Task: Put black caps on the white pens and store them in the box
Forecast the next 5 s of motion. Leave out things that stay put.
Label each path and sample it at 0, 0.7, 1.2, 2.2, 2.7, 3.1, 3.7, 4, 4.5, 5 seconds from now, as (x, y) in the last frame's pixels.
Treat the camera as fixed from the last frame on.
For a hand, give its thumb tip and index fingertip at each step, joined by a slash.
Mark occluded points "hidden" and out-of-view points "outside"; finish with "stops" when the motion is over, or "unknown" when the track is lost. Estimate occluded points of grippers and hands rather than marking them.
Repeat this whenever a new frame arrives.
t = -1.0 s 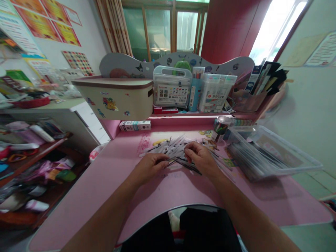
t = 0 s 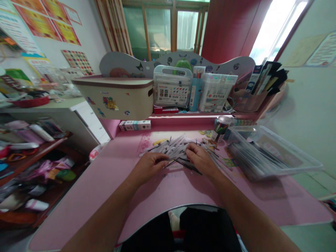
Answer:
white translucent pen: (174, 157) (173, 157) (172, 157) hidden hidden hidden (162, 147) (168, 151) (157, 148) (161, 151)
left hand: (167, 163)/(172, 162) (166, 160)/(170, 160) (167, 161)/(171, 164) (140, 152)/(142, 151) (141, 155)/(140, 155) (143, 157)/(143, 153) (169, 162)/(165, 158) (178, 164)/(171, 161) (161, 143)/(164, 151) (166, 148)/(165, 150)
right hand: (186, 151)/(188, 157) (184, 151)/(185, 156) (185, 151)/(183, 154) (183, 155)/(181, 155) (182, 155)/(180, 156) (182, 157)/(179, 156) (175, 164)/(173, 159) (175, 163)/(175, 160) (174, 162)/(176, 162) (173, 164)/(172, 163)

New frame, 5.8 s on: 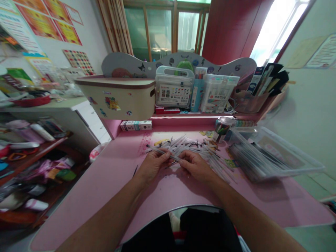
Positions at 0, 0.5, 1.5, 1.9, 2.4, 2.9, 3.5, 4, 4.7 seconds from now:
white translucent pen: (166, 154) (168, 155) (174, 149) (232, 138) (266, 145) hidden hidden hidden hidden
left hand: (173, 154)/(169, 154) (174, 155)/(170, 155) (158, 144)/(160, 145) (157, 143)/(157, 145) (157, 144)/(155, 144) (144, 142)/(143, 139) (143, 151)/(146, 151) (146, 155)/(150, 155) (149, 156)/(150, 156)
right hand: (178, 162)/(179, 164) (178, 163)/(180, 165) (186, 160)/(185, 161) (238, 153)/(238, 155) (276, 151)/(278, 156) unknown

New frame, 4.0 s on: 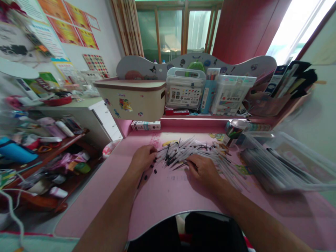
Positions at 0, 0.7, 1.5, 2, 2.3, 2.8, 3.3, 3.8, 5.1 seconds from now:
white translucent pen: hidden hidden hidden (162, 149) (164, 154) (171, 148) (175, 149) (182, 153) (174, 142)
thin black pen refill: hidden hidden hidden hidden (179, 168) (195, 149) (194, 151) (196, 155) hidden
left hand: (155, 155)/(158, 155) (158, 156)/(158, 156) (156, 150)/(155, 150) (156, 139)/(153, 140) (159, 140)/(157, 142) (165, 148)/(163, 146) (166, 148)/(163, 146) (174, 154)/(171, 151) (170, 147)/(170, 150)
right hand: (189, 166)/(187, 168) (189, 166)/(188, 170) (189, 165)/(187, 168) (183, 167)/(183, 168) (183, 169)/(182, 169) (199, 153)/(192, 152) (203, 153)/(196, 154) (202, 157)/(198, 158) (200, 151)/(196, 150)

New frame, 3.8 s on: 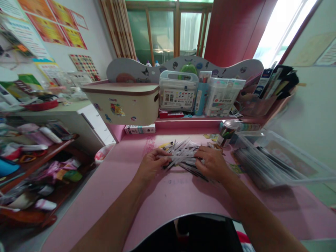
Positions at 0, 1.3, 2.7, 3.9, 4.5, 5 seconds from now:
white translucent pen: (177, 156) (170, 145) (142, 135) (174, 150) (180, 154) (181, 157)
left hand: (170, 157)/(166, 155) (165, 151)/(166, 153) (141, 140)/(143, 143) (169, 156)/(167, 155) (170, 160)/(173, 160) (170, 162)/(175, 164)
right hand: (198, 158)/(194, 160) (196, 153)/(192, 152) (180, 178)/(176, 181) (196, 146)/(195, 145) (194, 153)/(191, 152) (193, 154)/(191, 157)

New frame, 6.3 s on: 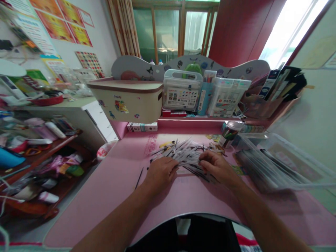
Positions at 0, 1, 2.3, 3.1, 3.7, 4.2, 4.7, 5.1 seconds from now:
white translucent pen: (187, 162) (186, 160) (185, 161) (169, 158) (136, 147) (137, 146) (159, 152) (171, 157)
small black pen cap: hidden hidden hidden hidden hidden (152, 155) (165, 150) hidden
left hand: (176, 169)/(178, 169) (175, 167)/(178, 165) (176, 166)/(180, 163) (162, 146)/(163, 152) (134, 139)/(141, 139) (137, 137)/(143, 139) (165, 158)/(163, 157) (168, 168)/(168, 166)
right hand: (200, 163)/(201, 165) (198, 159)/(197, 163) (193, 165)/(189, 163) (180, 165)/(178, 166) (166, 155)/(165, 158) (155, 154)/(154, 155) (170, 155)/(168, 155) (181, 155)/(177, 155)

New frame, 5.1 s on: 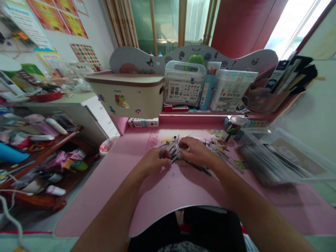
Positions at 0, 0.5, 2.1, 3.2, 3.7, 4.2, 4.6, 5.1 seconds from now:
white translucent pen: (173, 152) (177, 152) (178, 153) (289, 141) (280, 152) hidden hidden hidden
left hand: (171, 163)/(171, 161) (173, 153)/(177, 160) (176, 155)/(180, 154) (169, 148)/(169, 146) (159, 143)/(159, 140) (148, 139)/(149, 136) (147, 148)/(149, 148) (154, 149)/(156, 149)
right hand: (183, 151)/(180, 151) (183, 145)/(180, 146) (180, 148)/(179, 149) (296, 153)/(307, 161) (292, 152)/(304, 160) unknown

